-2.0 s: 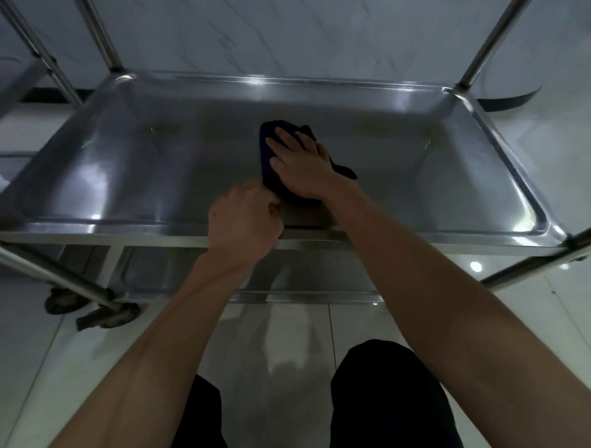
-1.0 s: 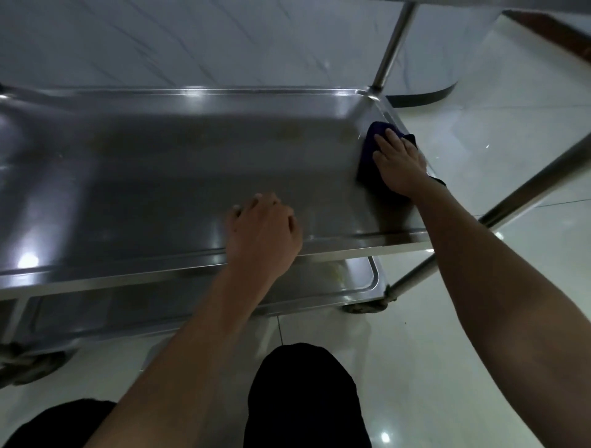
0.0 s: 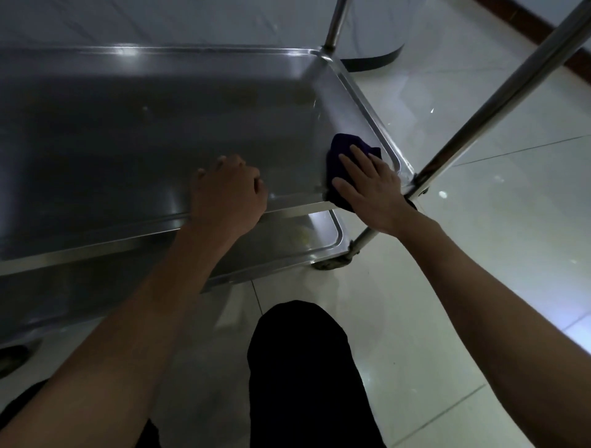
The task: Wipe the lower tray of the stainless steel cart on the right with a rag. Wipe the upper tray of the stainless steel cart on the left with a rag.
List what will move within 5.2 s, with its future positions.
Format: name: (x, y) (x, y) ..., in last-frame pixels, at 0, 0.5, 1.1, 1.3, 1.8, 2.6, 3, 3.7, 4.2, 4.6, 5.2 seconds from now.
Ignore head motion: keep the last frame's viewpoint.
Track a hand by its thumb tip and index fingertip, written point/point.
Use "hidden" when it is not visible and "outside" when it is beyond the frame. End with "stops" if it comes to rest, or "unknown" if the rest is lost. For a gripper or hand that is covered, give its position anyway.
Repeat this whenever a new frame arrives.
dark purple rag: (353, 170) (310, 186) hidden hidden hidden outside outside outside outside outside outside
left hand: (257, 176)/(253, 177) (212, 226)/(220, 225) unknown
right hand: (341, 190)/(338, 178) (305, 216)/(297, 185) unknown

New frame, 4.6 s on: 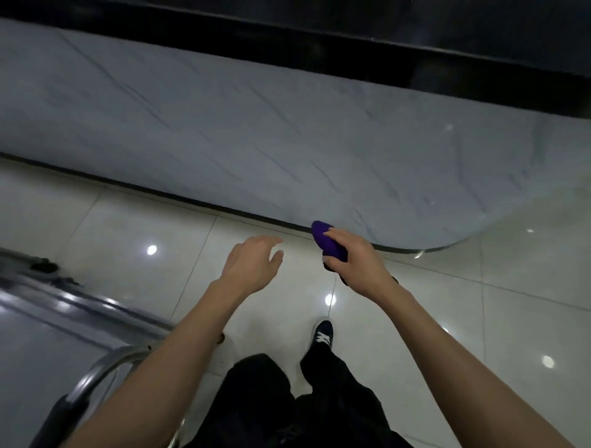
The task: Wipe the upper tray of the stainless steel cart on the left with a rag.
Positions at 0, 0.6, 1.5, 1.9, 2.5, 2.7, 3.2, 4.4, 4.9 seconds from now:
dark purple rag: (330, 243) (184, 185) (37, 166) (0, 212) (17, 237) (33, 242) (72, 257) (87, 326) (89, 327)
left hand: (280, 249)/(279, 235) (147, 218)/(145, 215) (38, 202)/(32, 209) (17, 239)/(13, 247) (45, 247)/(48, 260) (61, 247)/(65, 260) (106, 269)/(108, 281) (114, 329)/(115, 333) (136, 326)/(138, 331)
right hand: (323, 258)/(324, 232) (189, 195)/(177, 186) (48, 170)/(28, 170) (13, 211)/outside (27, 229)/(18, 246) (40, 233)/(34, 251) (80, 251)/(75, 266) (93, 327)/(85, 343) (93, 327)/(86, 343)

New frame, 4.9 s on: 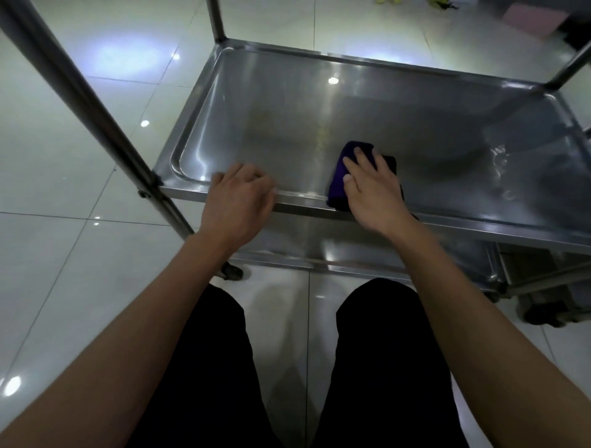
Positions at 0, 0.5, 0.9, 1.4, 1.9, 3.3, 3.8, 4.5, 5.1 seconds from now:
dark purple rag: (361, 177) (301, 177) (243, 160) (230, 152) (365, 173) (301, 142) (210, 120) (306, 122) (437, 151)
left hand: (271, 189)/(269, 188) (201, 193)/(204, 190) (182, 192)/(187, 186) (190, 190)/(195, 191) (328, 182)/(324, 177) (231, 165)/(228, 165) (206, 169)/(208, 175) (292, 152)/(287, 155) (363, 164)/(358, 164)
right hand: (350, 172)/(347, 155) (282, 174)/(282, 155) (222, 159)/(220, 139) (213, 153)/(208, 130) (351, 168)/(349, 147) (285, 141)/(283, 120) (193, 118)/(186, 100) (292, 114)/(288, 100) (429, 140)/(426, 127)

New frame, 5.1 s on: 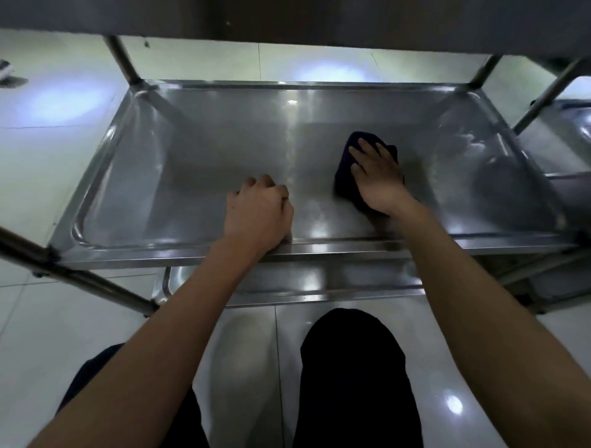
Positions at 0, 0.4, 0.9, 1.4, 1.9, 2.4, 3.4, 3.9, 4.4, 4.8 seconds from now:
dark purple rag: (366, 171) (323, 168) (192, 159) (141, 165) (229, 187) (341, 203) (364, 209) (468, 207) (524, 207) (427, 198)
left hand: (284, 201)/(282, 199) (257, 204)/(257, 195) (122, 224)/(127, 222) (122, 230)/(128, 226) (183, 215)/(185, 219) (289, 211)/(289, 196) (334, 210)/(326, 213) (426, 224)/(417, 220) (421, 227)/(417, 227) (367, 222)/(368, 215)
right hand: (355, 162)/(352, 147) (309, 162)/(306, 142) (171, 158)/(168, 144) (121, 165)/(112, 151) (210, 186)/(206, 167) (335, 201)/(326, 181) (360, 210)/(357, 182) (474, 209)/(468, 183) (517, 202)/(512, 181) (421, 194)/(415, 171)

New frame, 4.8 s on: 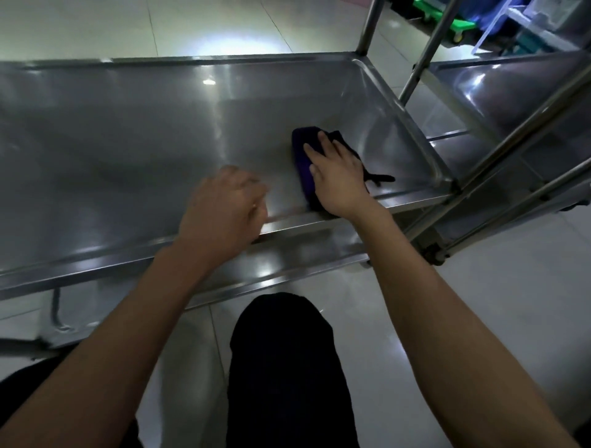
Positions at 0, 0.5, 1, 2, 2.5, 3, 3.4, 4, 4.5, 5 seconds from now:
dark purple rag: (323, 168) (232, 178) (343, 160) (339, 141) (193, 158) (261, 147) (372, 141) (366, 122) (264, 130) (188, 148)
left hand: (256, 201)/(259, 194) (192, 204)/(201, 198) (309, 189)/(304, 184) (262, 189)/(263, 182) (158, 199)/(162, 193) (219, 176)/(216, 171) (306, 172)/(299, 175) (305, 175)/(303, 175) (226, 192)/(231, 181) (191, 260)/(176, 224)
right hand: (315, 165)/(307, 142) (226, 174)/(207, 153) (342, 153)/(333, 134) (329, 134)/(320, 119) (179, 159)/(166, 140) (254, 140)/(244, 122) (367, 128)/(361, 113) (361, 112)/(355, 98) (253, 124)/(244, 108) (179, 145)/(166, 129)

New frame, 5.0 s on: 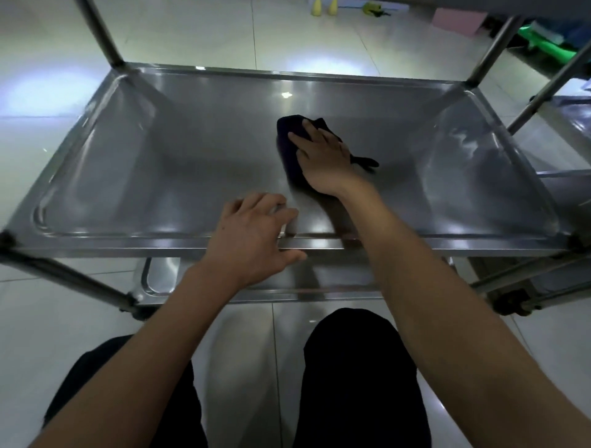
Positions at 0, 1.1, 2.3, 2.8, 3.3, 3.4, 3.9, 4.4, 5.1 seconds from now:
dark purple rag: (306, 152) (381, 200) (293, 241) (239, 277) (227, 262) (222, 264) (221, 273) (190, 264) (192, 259)
left hand: (306, 255)/(294, 219) (327, 229)/(311, 197) (239, 274)/(240, 249) (181, 285)/(182, 265) (183, 292)/(190, 279) (181, 292)/(188, 284) (163, 300)/(168, 292) (157, 304)/(160, 301) (169, 296)/(166, 291)
right hand: (301, 149)/(290, 133) (364, 212)/(373, 183) (299, 261)/(287, 238) (250, 297)/(236, 279) (234, 271)/(225, 259) (227, 271)/(222, 258) (218, 278)/(217, 261) (187, 271)/(179, 250) (194, 272)/(181, 249)

